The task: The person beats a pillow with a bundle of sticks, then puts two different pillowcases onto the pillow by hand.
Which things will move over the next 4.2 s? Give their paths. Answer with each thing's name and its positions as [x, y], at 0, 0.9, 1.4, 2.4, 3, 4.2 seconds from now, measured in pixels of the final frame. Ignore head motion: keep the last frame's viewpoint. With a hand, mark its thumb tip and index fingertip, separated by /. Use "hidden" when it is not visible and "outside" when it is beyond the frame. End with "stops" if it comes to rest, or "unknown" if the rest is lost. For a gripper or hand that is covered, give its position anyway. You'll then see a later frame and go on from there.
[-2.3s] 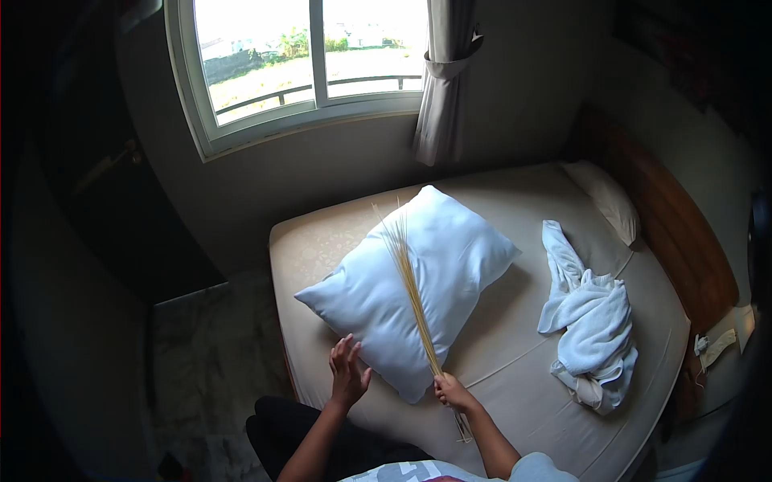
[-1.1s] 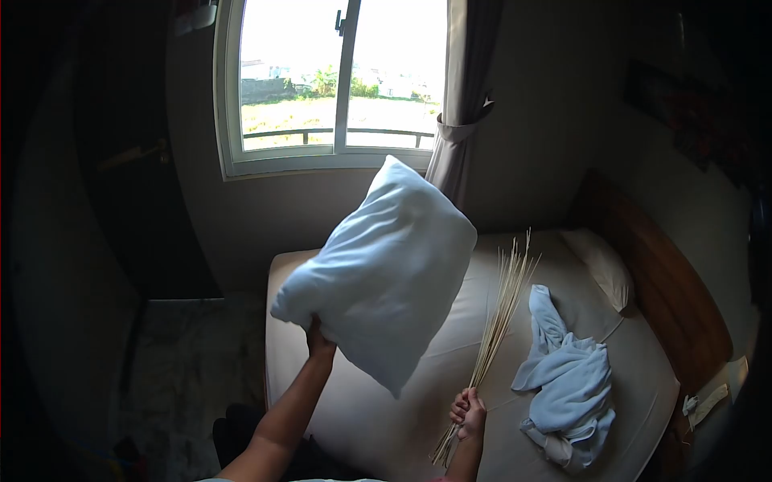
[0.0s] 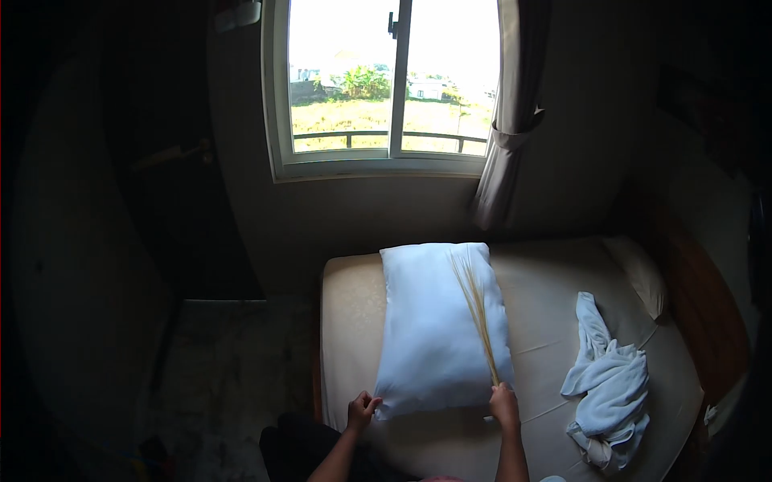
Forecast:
bundle of thin sticks: [484, 335] [474, 336] [486, 334] [510, 282] [431, 349] [649, 338]
left hand: [380, 398]/[371, 405] [372, 401]/[369, 409] [371, 402]/[369, 411] [367, 407]/[365, 412] [364, 409]/[361, 415] [434, 368]/[429, 342]
right hand: [507, 380]/[510, 384] [487, 386]/[491, 395] [496, 389]/[499, 392] [494, 361]/[496, 365] [450, 406]/[457, 410] [585, 365]/[572, 372]

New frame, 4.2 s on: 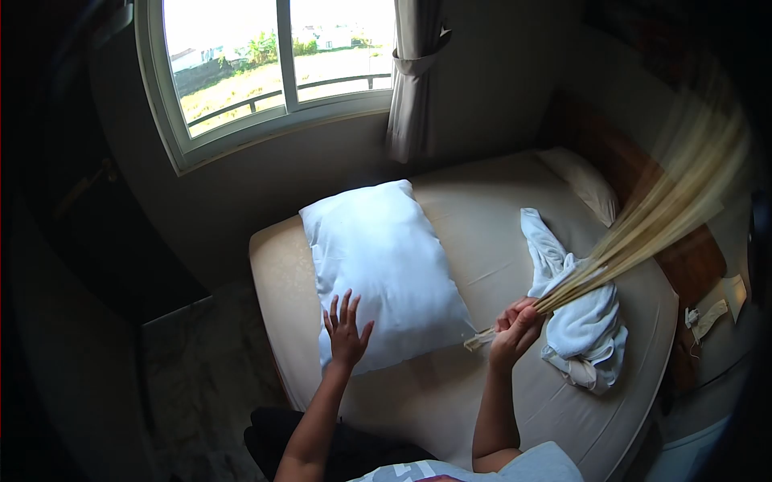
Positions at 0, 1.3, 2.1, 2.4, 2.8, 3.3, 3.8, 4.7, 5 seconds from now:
bundle of thin sticks: [609, 265] [436, 262] [600, 322] [423, 217] [388, 264] [378, 303] [361, 340] [389, 248] [583, 188]
left hand: [373, 325]/[359, 299] [384, 351]/[369, 323] [368, 387]/[358, 364] [328, 384]/[313, 372] [329, 384]/[326, 382] [322, 387]/[320, 387] [321, 386]/[321, 390] [387, 352]/[369, 322] [387, 372]/[368, 338]
right hand: [532, 304]/[519, 312] [454, 316]/[459, 319] [537, 303]/[524, 302] [462, 289]/[468, 291] [421, 308]/[428, 309] [421, 361]/[428, 362] [410, 385]/[416, 387] [425, 307]/[433, 313] [541, 244]/[526, 256]

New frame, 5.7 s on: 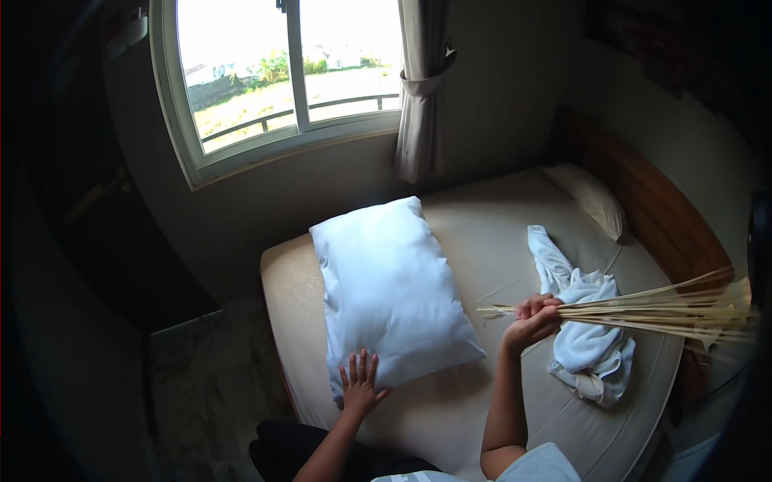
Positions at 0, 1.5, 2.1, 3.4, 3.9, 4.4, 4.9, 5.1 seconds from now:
white pillow: [390, 295] [388, 295] [386, 295] [391, 293] [391, 293] [391, 293] [391, 293] [403, 251]
bundle of thin sticks: [615, 313] [621, 240] [579, 312] [380, 295] [518, 209] [528, 210] [500, 275] [547, 280]
right hand: [554, 304]/[542, 302] [566, 252]/[552, 256] [506, 298]/[496, 300] [425, 374]/[427, 384] [499, 289]/[489, 305] [515, 293]/[508, 306] [510, 347]/[509, 358] [538, 353]/[532, 362]

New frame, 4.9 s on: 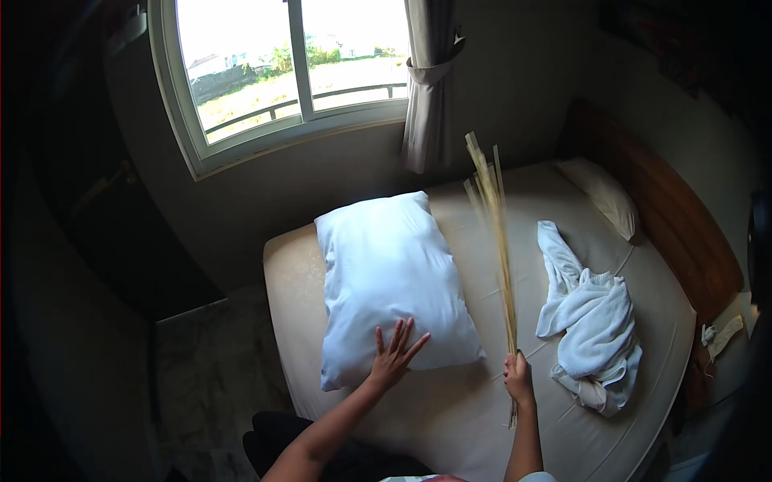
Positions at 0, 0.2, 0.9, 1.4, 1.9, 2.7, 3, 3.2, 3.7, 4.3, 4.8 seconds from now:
white pillow: [393, 288] [401, 248] [392, 296] [390, 306] [382, 311] [380, 310] [379, 311] [382, 307] [384, 308] [395, 304] [398, 298]
bundle of thin sticks: [503, 277] [552, 285] [635, 314] [632, 295] [617, 312] [382, 325] [575, 289] [356, 360] [414, 312] [578, 242] [552, 270]
left hand: [411, 368]/[427, 336] [404, 262]/[423, 245] [402, 428]/[408, 417] [338, 349]/[324, 349] [310, 378]/[313, 384] [302, 385]/[305, 393] [302, 384]/[305, 391] [303, 382]/[308, 391] [300, 336]/[290, 327] [333, 309]/[334, 308] [334, 333]/[330, 333]
right hand: [509, 354]/[507, 365] [537, 363]/[531, 372] [593, 300]/[577, 297] [564, 314]/[547, 314] [557, 328]/[538, 332] [431, 377]/[441, 378] [503, 336]/[492, 346] [420, 407]/[429, 405] [455, 377]/[463, 377] [553, 317]/[548, 329] [544, 346]/[532, 349]

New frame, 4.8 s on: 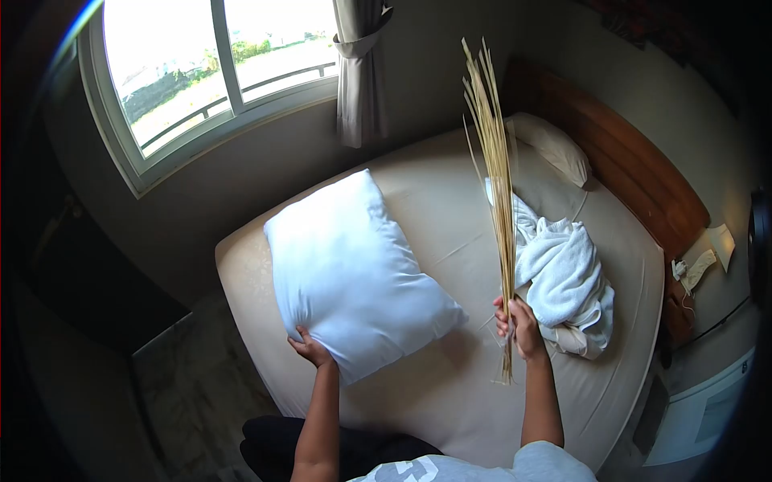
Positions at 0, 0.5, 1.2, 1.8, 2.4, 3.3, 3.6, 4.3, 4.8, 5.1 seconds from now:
bundle of thin sticks: [504, 223] [563, 175] [537, 220] [371, 293] [368, 274] [354, 315] [501, 196] [427, 266] [428, 285] [411, 246]
left hand: [297, 325]/[293, 326] [306, 343]/[303, 351] [311, 374]/[307, 376] [311, 393]/[307, 401] [302, 388]/[309, 394] [275, 355]/[256, 346] [321, 337]/[297, 322] [407, 370]/[384, 326] [397, 363]/[380, 329] [427, 319]/[430, 307]
right hand: [510, 301]/[498, 305] [548, 234]/[536, 228] [476, 291]/[471, 293] [418, 343]/[425, 343] [417, 348]/[421, 349] [405, 360]/[412, 356] [455, 284]/[451, 289] [461, 328]/[465, 336] [452, 355]/[455, 356] [432, 330]/[431, 322]

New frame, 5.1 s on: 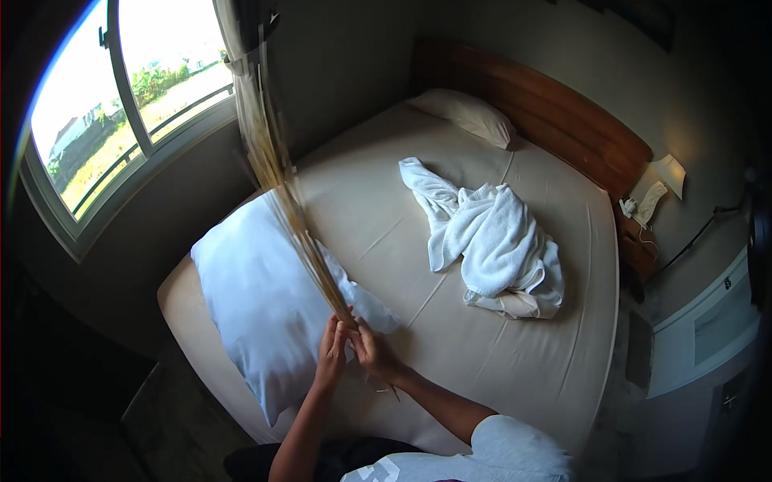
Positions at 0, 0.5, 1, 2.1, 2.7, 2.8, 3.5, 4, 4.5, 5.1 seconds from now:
bundle of thin sticks: [309, 253] [308, 245] [308, 255] [295, 167] [209, 227] [207, 230] [182, 240] [206, 232] [215, 242] [210, 242]
single thin stick: hidden hidden hidden hidden hidden hidden [304, 146] [248, 92] [208, 159] hidden
left hand: [340, 323]/[343, 309] [323, 282]/[331, 289] [324, 298]/[330, 305] [302, 240]/[296, 237] [226, 225]/[235, 228] [216, 222]/[229, 227] [167, 246]/[200, 234] [200, 259]/[229, 245] [215, 266]/[241, 268] [215, 266]/[239, 265]
right hand: [350, 333]/[349, 324] [465, 216]/[469, 208] [503, 202]/[514, 200] [376, 114]/[360, 78] [271, 314]/[264, 287] [267, 311]/[263, 287] [268, 188]/[256, 206] [211, 154]/[210, 180] [196, 175]/[219, 195] [199, 224]/[222, 230]

